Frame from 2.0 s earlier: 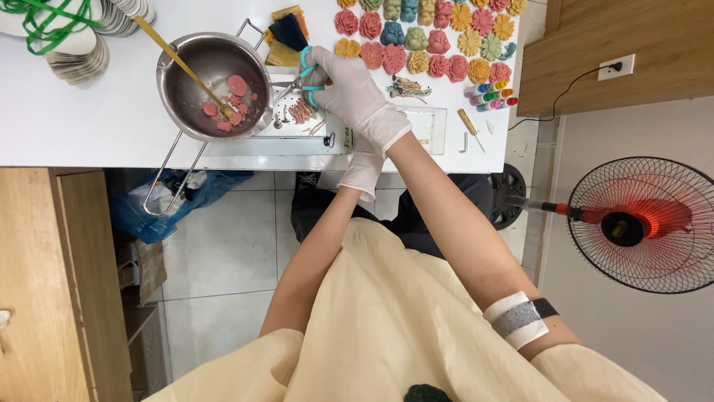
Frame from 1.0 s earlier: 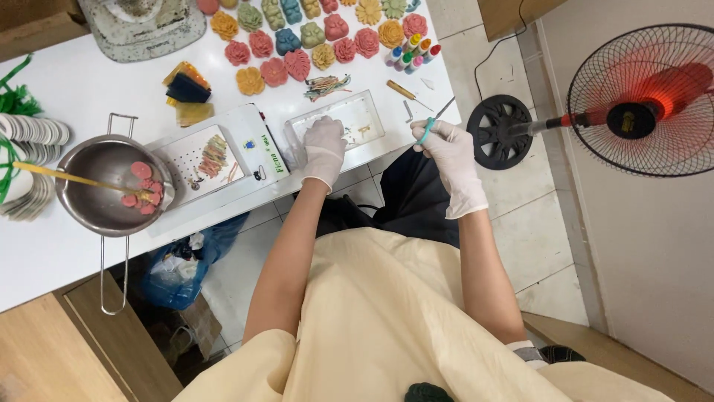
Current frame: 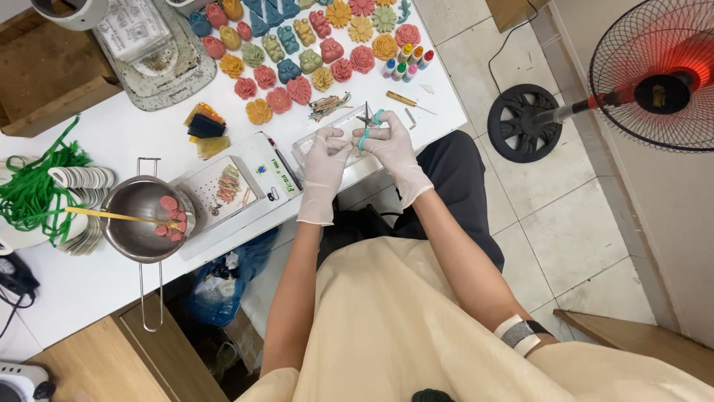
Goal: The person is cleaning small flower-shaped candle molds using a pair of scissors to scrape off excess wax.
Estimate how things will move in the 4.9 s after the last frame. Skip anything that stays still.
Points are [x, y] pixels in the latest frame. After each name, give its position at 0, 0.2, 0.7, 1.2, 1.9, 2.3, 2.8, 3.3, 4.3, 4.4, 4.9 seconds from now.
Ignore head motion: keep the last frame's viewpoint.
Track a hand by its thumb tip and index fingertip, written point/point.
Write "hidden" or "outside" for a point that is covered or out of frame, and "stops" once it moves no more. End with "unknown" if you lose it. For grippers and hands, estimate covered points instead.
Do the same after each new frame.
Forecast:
small scissors with teal handles: [368, 124] [360, 123] [371, 112] [371, 107] [357, 115] [238, 145] [198, 164] [279, 96] [462, 119] [461, 120] [433, 119]
left hand: [350, 148]/[340, 133] [346, 146]/[338, 137] [339, 149]/[333, 141] [345, 145]/[349, 145] [341, 150]/[340, 141] [338, 149]/[322, 134] [339, 156]/[323, 142] [314, 147]/[310, 137] [368, 140]/[372, 136] [371, 141]/[372, 136] [367, 129]/[367, 130]
right hand: [364, 143]/[372, 121] [352, 141]/[364, 123] [356, 126]/[369, 116] [354, 124]/[363, 114] [348, 132]/[355, 122] [249, 152]/[246, 137] [216, 169]/[202, 150] [277, 109]/[287, 99] [445, 128]/[443, 122] [445, 128]/[443, 122] [419, 129]/[422, 119]

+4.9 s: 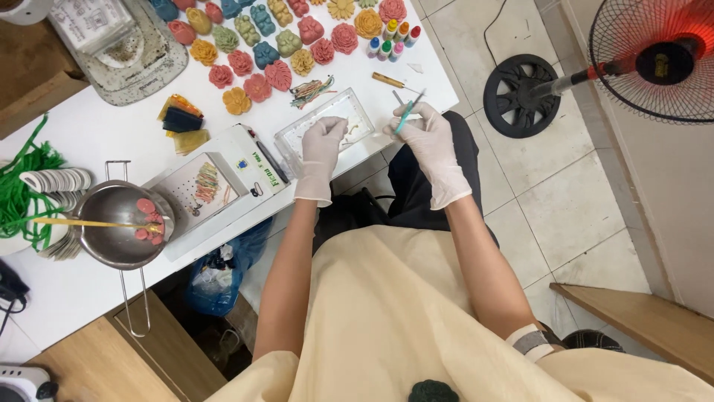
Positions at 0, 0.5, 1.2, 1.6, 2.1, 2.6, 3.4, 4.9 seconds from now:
small scissors with teal handles: [408, 111] [331, 108] [202, 141] [174, 162] [178, 141] [380, 96] [390, 120] [358, 116]
left hand: [344, 123]/[345, 122] [323, 133]/[328, 132] [322, 151]/[322, 134] [332, 131]/[330, 122] [323, 140]/[321, 133] [332, 130]/[331, 124] [347, 132]/[344, 129] [332, 146]/[331, 137]
right hand: [394, 122]/[397, 111] [331, 128]/[337, 106] [213, 151]/[205, 127] [191, 168]/[175, 151] [196, 155]/[182, 131] [371, 117]/[371, 109] [383, 137]/[391, 128] [346, 132]/[348, 121]

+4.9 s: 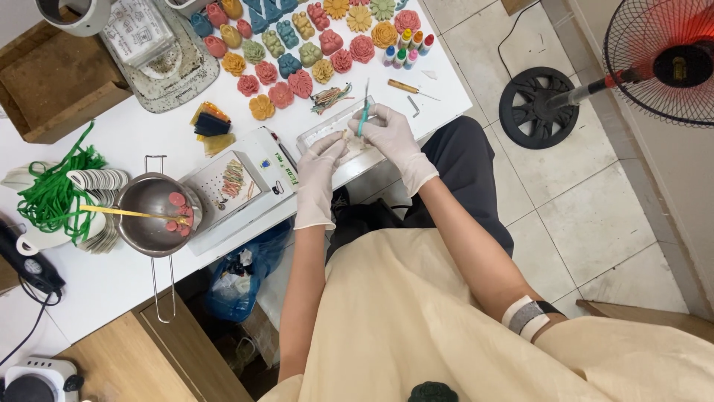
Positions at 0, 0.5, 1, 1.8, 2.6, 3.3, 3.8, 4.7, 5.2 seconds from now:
small scissors with teal handles: [365, 113] [345, 151] [344, 150] [346, 153] [349, 152] [357, 142] [356, 148] [359, 114] [348, 106]
left hand: [341, 142]/[341, 135] [337, 144]/[334, 133] [338, 148]/[334, 137] [342, 152]/[339, 142] [343, 148]/[332, 136] [333, 142]/[333, 135] [328, 135]/[330, 126] [339, 140]/[336, 136] [342, 142]/[342, 137]
right hand: [353, 128]/[355, 119] [344, 165]/[360, 172] [344, 164]/[354, 169] [347, 166]/[355, 170] [346, 160]/[352, 172] [350, 146]/[353, 166] [361, 141]/[363, 169] [354, 132]/[359, 117] [347, 128]/[352, 112]

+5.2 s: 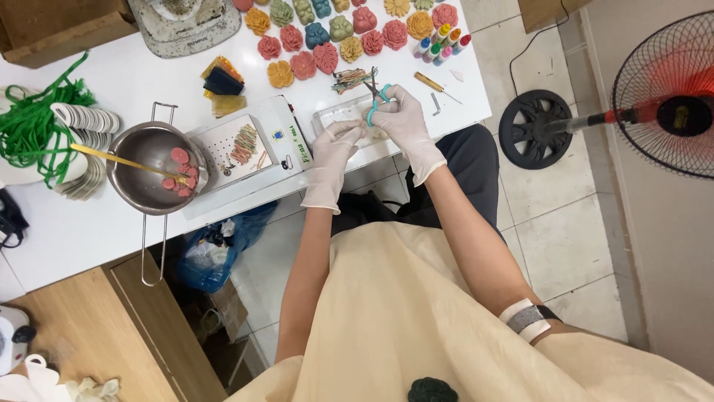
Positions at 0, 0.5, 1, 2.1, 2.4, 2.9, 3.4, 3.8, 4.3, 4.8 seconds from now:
small scissors with teal handles: [375, 95] [250, 110] [208, 112] [478, 121] [479, 123] [404, 97] [385, 94] [383, 97] [373, 103] [381, 101]
left hand: [359, 130]/[359, 125] [332, 121]/[333, 106] [329, 123]/[331, 116] [380, 110]/[382, 109] [379, 107]/[378, 108] [363, 102]/[366, 96] [361, 106]/[364, 99] [356, 110]/[362, 105] [361, 112]/[361, 112] [355, 108]/[358, 106]
right hand: [369, 116]/[377, 102] [266, 127]/[260, 108] [226, 132]/[221, 106] [466, 128]/[463, 121] [468, 130]/[462, 124] [391, 113]/[404, 98] [376, 110]/[388, 96] [375, 114]/[386, 99] [370, 116]/[383, 99] [377, 113]/[391, 96]

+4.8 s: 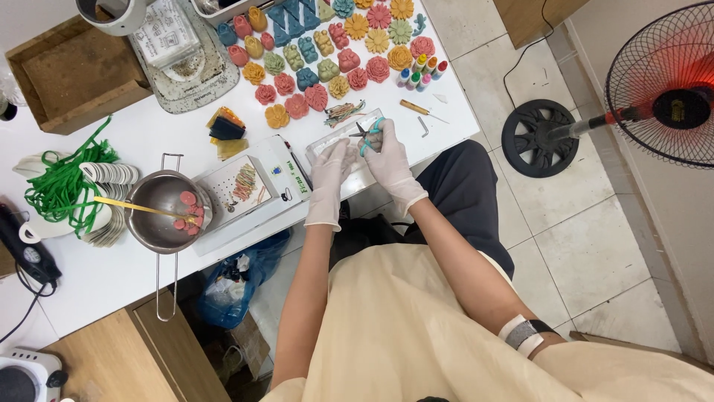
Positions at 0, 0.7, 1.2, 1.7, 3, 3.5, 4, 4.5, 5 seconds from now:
small scissors with teal handles: [366, 135] [366, 129] [367, 131] [372, 128] [281, 141] [221, 161] [214, 150] [410, 104] [482, 131]
left hand: [344, 144]/[348, 141] [349, 145]/[349, 144] [352, 145]/[352, 144] [349, 140]/[355, 144] [355, 152]/[352, 152] [350, 152]/[344, 145] [344, 151]/[345, 156] [333, 150]/[337, 149] [346, 158]/[349, 157]
right hand: [363, 146]/[375, 130] [363, 146]/[371, 131] [366, 149]/[370, 131] [369, 145]/[375, 129] [288, 151]/[290, 127] [245, 160]/[223, 143] [239, 156]/[222, 133] [396, 117]/[397, 108] [467, 141]/[469, 131]

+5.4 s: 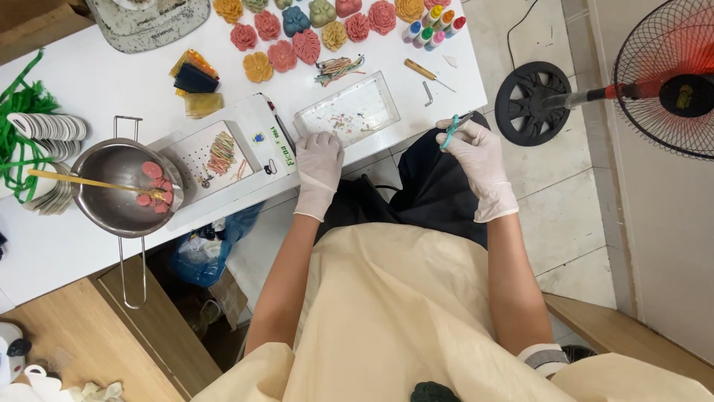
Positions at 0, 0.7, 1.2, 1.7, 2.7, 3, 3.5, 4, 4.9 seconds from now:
small scissors with teal handles: [454, 127] [462, 126] [448, 127] [388, 107] [271, 101] [178, 129] [162, 116] [160, 97] [432, 140]
left hand: [343, 151]/[337, 143] [371, 125]/[369, 121] [351, 114]/[342, 105] [350, 120]/[346, 107] [341, 124]/[341, 122] [341, 123]/[337, 115] [333, 125]/[328, 119] [328, 128]/[322, 128] [338, 150]/[332, 150]
right hand: [439, 138]/[439, 126] [445, 139]/[445, 127] [435, 140]/[434, 127] [376, 127]/[388, 104] [287, 114]/[285, 86] [206, 132]/[186, 112] [193, 115]/[170, 95] [188, 108]/[174, 80] [424, 155]/[422, 148]

